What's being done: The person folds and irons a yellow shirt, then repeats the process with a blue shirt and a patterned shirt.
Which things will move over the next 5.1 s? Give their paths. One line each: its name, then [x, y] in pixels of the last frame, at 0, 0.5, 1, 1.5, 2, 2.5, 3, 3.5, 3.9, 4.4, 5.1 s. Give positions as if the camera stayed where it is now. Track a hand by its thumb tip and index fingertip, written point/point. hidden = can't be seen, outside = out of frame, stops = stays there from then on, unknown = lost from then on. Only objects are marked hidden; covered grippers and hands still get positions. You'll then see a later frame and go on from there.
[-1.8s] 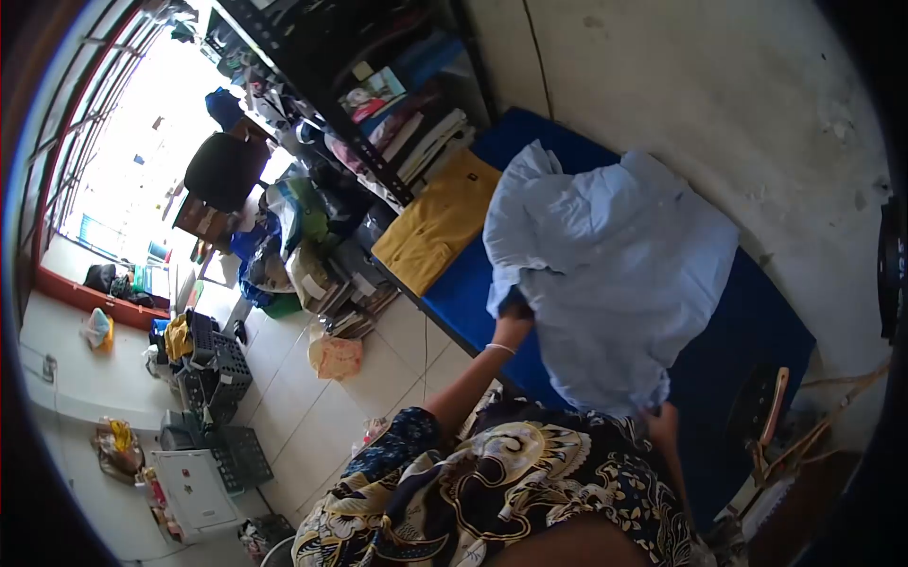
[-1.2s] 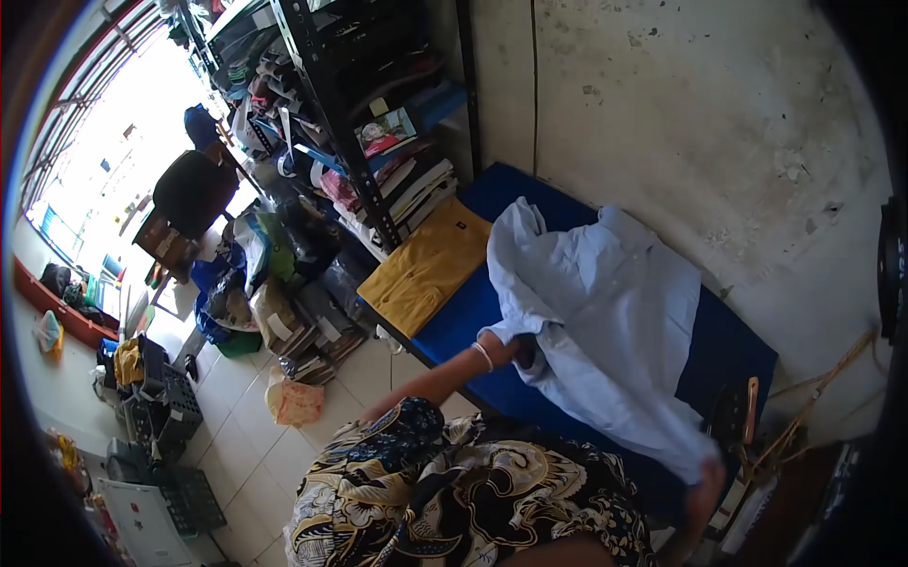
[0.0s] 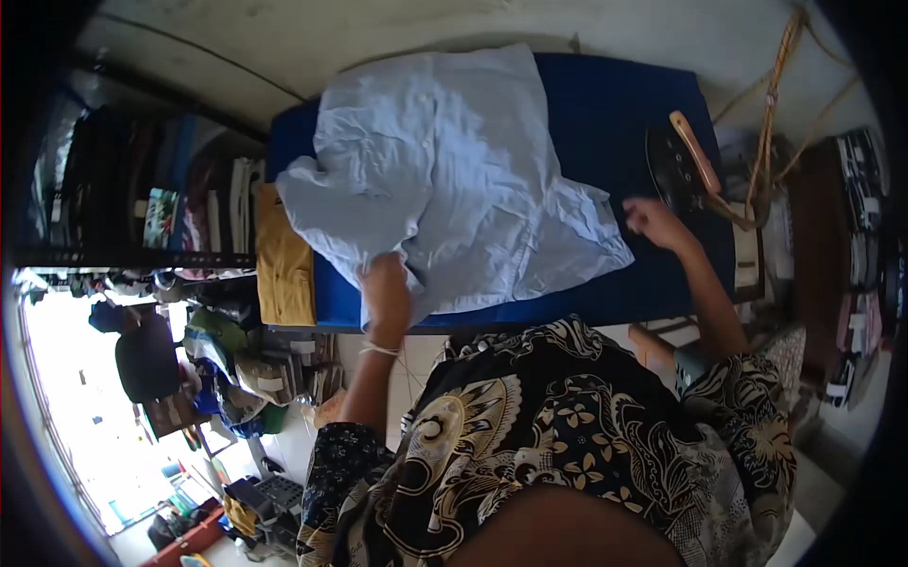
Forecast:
light blue shirt: [440, 184] [452, 190] [451, 192] [434, 185] [437, 182] [449, 178] [430, 218] [419, 213] [452, 209] [459, 212] [464, 215]
black iron with wooden handle: [678, 163] [678, 163] [670, 155] [480, 286] [589, 229] [628, 202] [691, 187] [691, 187] [673, 180] [559, 192] [611, 223]
left hand: [400, 264]/[401, 257] [584, 292]/[590, 266] [418, 302]/[389, 301] [409, 319]/[397, 316] [400, 326]/[390, 318] [388, 324]/[377, 321] [315, 384]/[304, 382] [304, 35]/[292, 29] [549, 210]/[558, 179] [470, 112]/[473, 103] [457, 107]/[462, 104]
right hand: [628, 229]/[622, 208] [561, 230]/[552, 212] [679, 149]/[695, 144] [494, 295]/[499, 262] [598, 224]/[607, 222] [642, 192]/[649, 195] [584, 310]/[574, 294] [627, 204]/[624, 201] [691, 181]/[718, 162] [569, 181]/[583, 182] [625, 216]/[636, 219]

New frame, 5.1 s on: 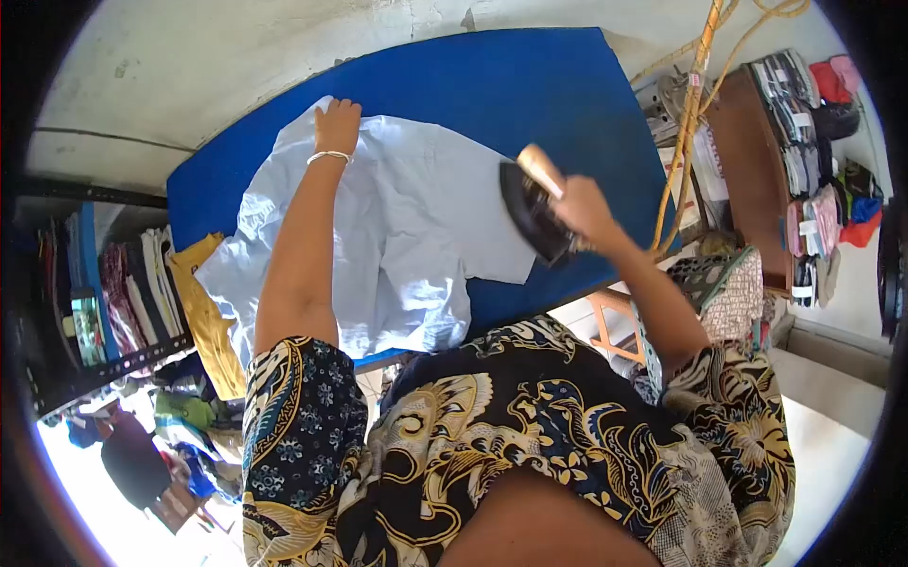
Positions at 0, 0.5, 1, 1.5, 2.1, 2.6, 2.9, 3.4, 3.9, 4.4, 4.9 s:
light blue shirt: [383, 234] [379, 293] outside outside [363, 411] [388, 272] [384, 272] [377, 268] [398, 249] [388, 250] [358, 275]
black iron with wooden handle: [539, 206] [593, 115] [593, 115] [593, 115] [593, 115] [593, 115] [593, 115] [593, 115] [593, 115] [580, 110] [415, 205]
left hand: [350, 120]/[354, 115] [472, 228]/[476, 199] unknown
right hand: [554, 197]/[565, 195] [551, 92]/[556, 46] [600, 196]/[604, 140] [420, 562]/[386, 547] [597, 251]/[576, 251] [488, 194]/[496, 198] [465, 213]/[456, 195] [542, 210]/[552, 204] [472, 230]/[471, 196] [589, 93]/[597, 103] [418, 200]/[431, 184]

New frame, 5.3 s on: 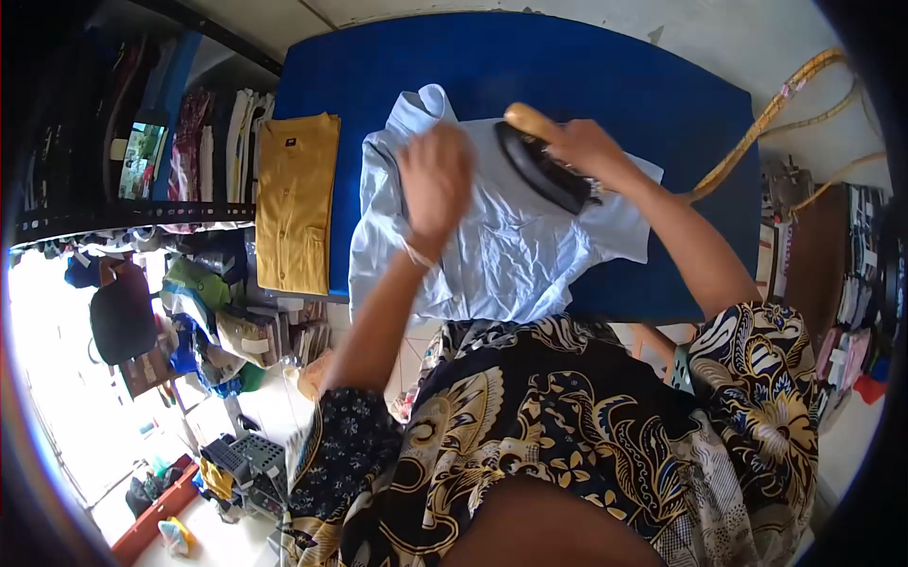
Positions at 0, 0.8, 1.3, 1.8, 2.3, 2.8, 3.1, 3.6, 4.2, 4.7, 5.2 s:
light blue shirt: [482, 234] [542, 229] [568, 249] hidden [617, 141] [578, 158] [547, 158] [565, 184] [617, 143] [569, 138] [577, 163]
black iron with wooden handle: [546, 163] [647, 175] [721, 163] stops
left hand: [466, 157]/[457, 138] [556, 158]/[561, 135] [559, 20]/outside unknown
right hand: [554, 148]/[568, 145] [697, 180]/[698, 184] [615, 280]/[624, 234] unknown

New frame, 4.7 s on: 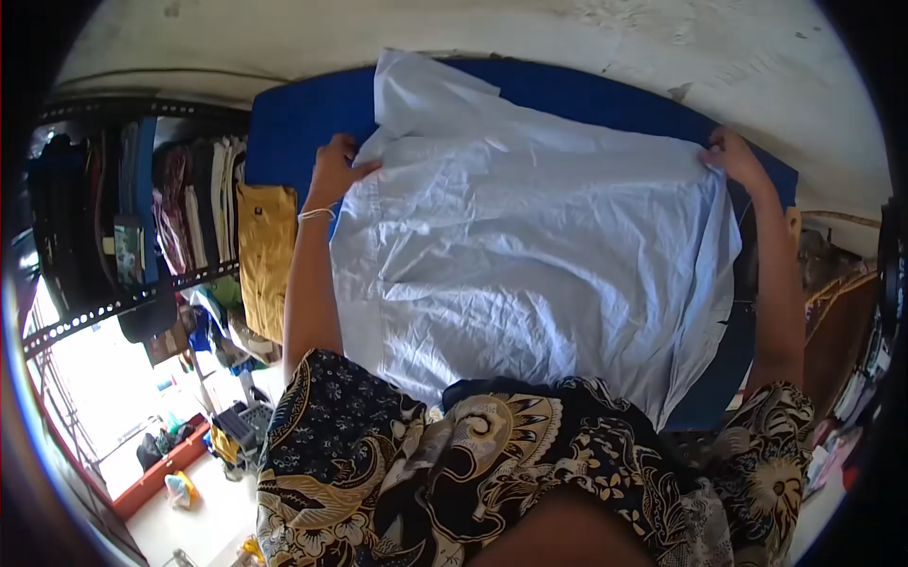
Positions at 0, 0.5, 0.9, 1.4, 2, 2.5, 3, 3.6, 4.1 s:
light blue shirt: [525, 248] [530, 277] [582, 326] [589, 295] [547, 285] [537, 269] [538, 247] stops
black iron with wooden handle: [748, 236] [748, 236] [752, 211] [772, 232] [772, 232] [772, 232] [772, 232] [770, 226] [697, 323]
left hand: [365, 142]/[345, 133] [362, 291]/[340, 264] [669, 330]/[657, 313] [694, 322]/[698, 315] [596, 377]/[602, 362] [362, 351]/[348, 349] [375, 327]/[352, 307] [623, 216]/[631, 182] [365, 158]/[339, 163]
right hand: [713, 141]/[719, 139] [689, 316]/[703, 290] [781, 279]/[802, 260] [718, 312]/[724, 314] [661, 420]/[664, 423] [669, 421]/[667, 419] [703, 392]/[720, 391] [793, 215]/[812, 219] [719, 325]/[725, 323]

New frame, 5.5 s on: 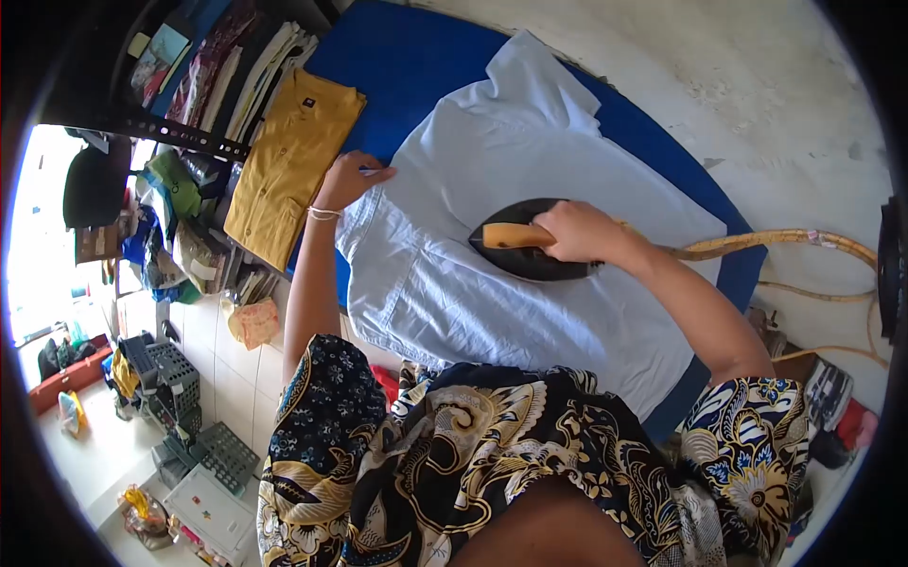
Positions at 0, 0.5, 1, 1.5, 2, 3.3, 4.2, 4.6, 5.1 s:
light blue shirt: [525, 234] [557, 273] [537, 270] [565, 269] [544, 277] [549, 259] [540, 271] [539, 274] [540, 279]
black iron with wooden handle: [532, 238] [685, 289] [570, 278] [697, 281] [719, 342] [689, 401] [729, 329] stops
left hand: [389, 169]/[378, 167] [455, 239]/[452, 216] [431, 226]/[435, 208] [392, 207]/[399, 177] [351, 227]/[319, 225] [347, 257]/[334, 266] [463, 245]/[468, 231] [365, 278]/[345, 279] [367, 277]/[349, 278]
right hand: [548, 245]/[550, 235] [699, 285]/[702, 291] [584, 278]/[592, 268] [709, 280]/[710, 287] [731, 338]/[734, 343] [695, 397]/[699, 396] [650, 375]/[673, 363] [649, 398]/[656, 401] [669, 388]/[670, 394]

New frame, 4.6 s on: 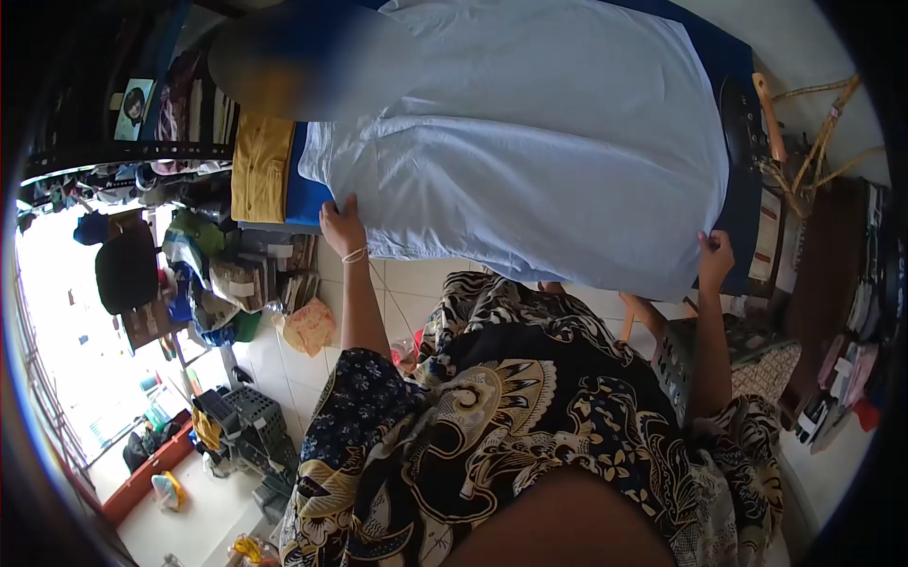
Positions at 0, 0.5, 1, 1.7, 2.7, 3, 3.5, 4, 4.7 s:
light blue shirt: [525, 142] [529, 148] [537, 151] [545, 139] [540, 133] [540, 133] [540, 133] [540, 133] [524, 142]
left hand: [349, 195]/[333, 204] [349, 191]/[333, 199] [511, 279]/[535, 265] [555, 239]/[571, 200] unknown
right hand: [701, 232]/[712, 233] [719, 214]/[724, 222] [689, 276]/[703, 277] [713, 198]/[717, 197] [652, 239]/[656, 218] [680, 219]/[694, 199] [740, 146]/[744, 139] [695, 169]/[708, 146] [682, 288]/[674, 280]

